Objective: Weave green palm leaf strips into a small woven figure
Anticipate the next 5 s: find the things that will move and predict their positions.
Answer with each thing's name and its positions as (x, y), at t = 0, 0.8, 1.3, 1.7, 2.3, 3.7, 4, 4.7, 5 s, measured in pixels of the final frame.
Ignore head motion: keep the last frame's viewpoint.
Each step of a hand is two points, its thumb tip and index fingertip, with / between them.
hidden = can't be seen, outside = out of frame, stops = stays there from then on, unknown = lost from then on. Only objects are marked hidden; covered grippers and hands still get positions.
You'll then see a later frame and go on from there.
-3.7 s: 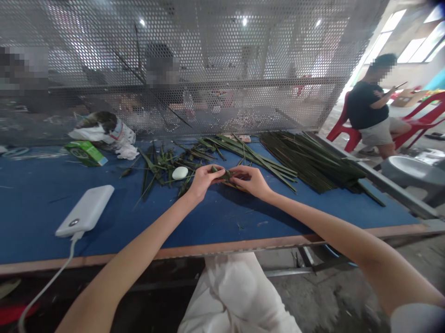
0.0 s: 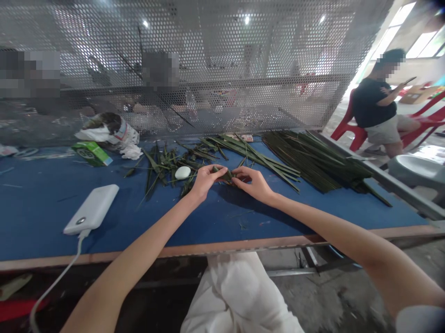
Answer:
right hand: (233, 179)/(231, 175) (231, 179)/(231, 182) (233, 180)/(234, 182) (233, 181)/(233, 184) (235, 175)/(236, 178) (235, 176)/(237, 179) (235, 177)/(235, 180) (234, 176)/(235, 179) (235, 174)/(236, 176)

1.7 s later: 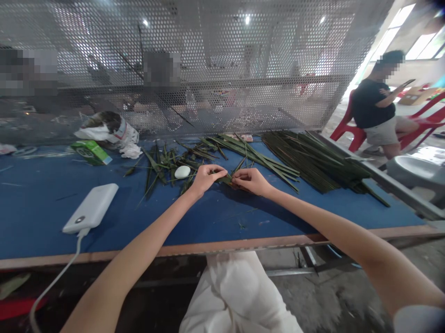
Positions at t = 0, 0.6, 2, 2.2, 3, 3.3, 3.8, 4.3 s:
left hand: (228, 171)/(227, 173) (227, 172)/(226, 174) (226, 174)/(226, 176) (226, 174)/(226, 176) (229, 172)/(227, 174) (230, 169)/(227, 171) (229, 171)/(227, 171) (237, 182)/(236, 182)

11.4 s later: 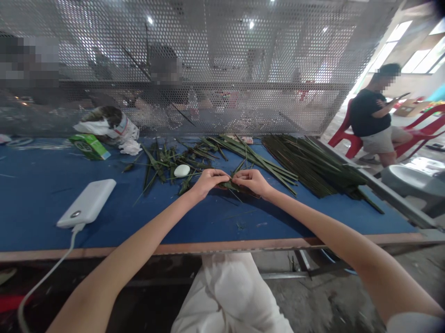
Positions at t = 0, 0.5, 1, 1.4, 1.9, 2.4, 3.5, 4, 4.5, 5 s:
small woven palm leaf figure: (229, 184) (231, 183) (231, 183) (229, 181) (227, 178) (227, 177) (208, 159) hidden hidden hidden
left hand: (231, 178)/(230, 178) (233, 178)/(232, 178) (233, 178)/(232, 178) (231, 175)/(230, 175) (230, 173)/(229, 172) (228, 171)/(228, 168) (211, 159)/(208, 156) (184, 157)/(184, 159) (192, 161)/(193, 163) (203, 161)/(205, 165)
right hand: (233, 180)/(234, 183) (233, 179)/(234, 181) (234, 179)/(234, 181) (231, 180)/(233, 185) (230, 180)/(232, 188) (232, 177)/(232, 188) (251, 159)/(250, 166) (250, 159)/(248, 163) (259, 165)/(258, 162) (263, 163)/(260, 164)

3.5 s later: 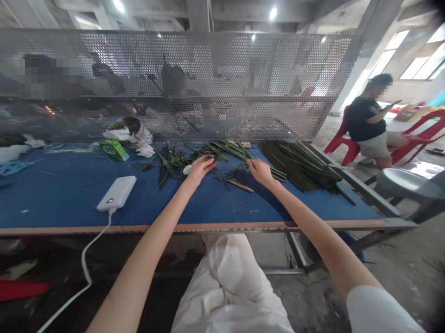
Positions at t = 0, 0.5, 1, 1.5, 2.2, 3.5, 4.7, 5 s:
long green palm leaf strip: hidden hidden hidden (253, 161) (227, 166) (198, 194) (205, 218) (200, 215)
slim yellow craft knife: (238, 185) (238, 185) (238, 185) (238, 185) (238, 185) (239, 185) (243, 177) (242, 177)
left hand: (214, 160)/(211, 158) (191, 159)/(191, 160) (198, 162)/(198, 163) (207, 162)/(209, 165) (222, 164)/(223, 169) (180, 126)/(186, 147) (235, 168)/(232, 177) (231, 161)/(231, 174)
right hand: (247, 160)/(247, 167) (246, 161)/(245, 164) (254, 166)/(254, 164) (258, 165)/(256, 165) (228, 167)/(230, 170) (228, 181)/(234, 177) (230, 162)/(234, 166) (232, 160)/(237, 166)

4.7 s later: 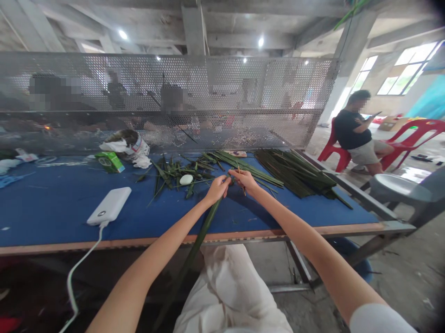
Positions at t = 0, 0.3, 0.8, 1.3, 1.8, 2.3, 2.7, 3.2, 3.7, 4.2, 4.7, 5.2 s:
long green palm leaf strip: (204, 229) (198, 226) (193, 228) (223, 234) (211, 232) (206, 226) (206, 229) (207, 229) (203, 239) stops
left hand: (233, 176)/(230, 185) (229, 169)/(229, 182) (228, 171)/(228, 182) (229, 175)/(230, 183) (231, 174)/(229, 183) (226, 174)/(224, 182) (225, 175)/(224, 183) (225, 175)/(224, 183) (226, 179)/(221, 187) stops
right hand: (228, 170)/(232, 175) (230, 168)/(235, 175) (230, 169)/(234, 174) (228, 172)/(230, 176) (229, 170)/(231, 173) (230, 168)/(230, 177) (229, 171)/(229, 179) (229, 172)/(229, 179) (230, 174)/(230, 181) (228, 178)/(231, 186) stops

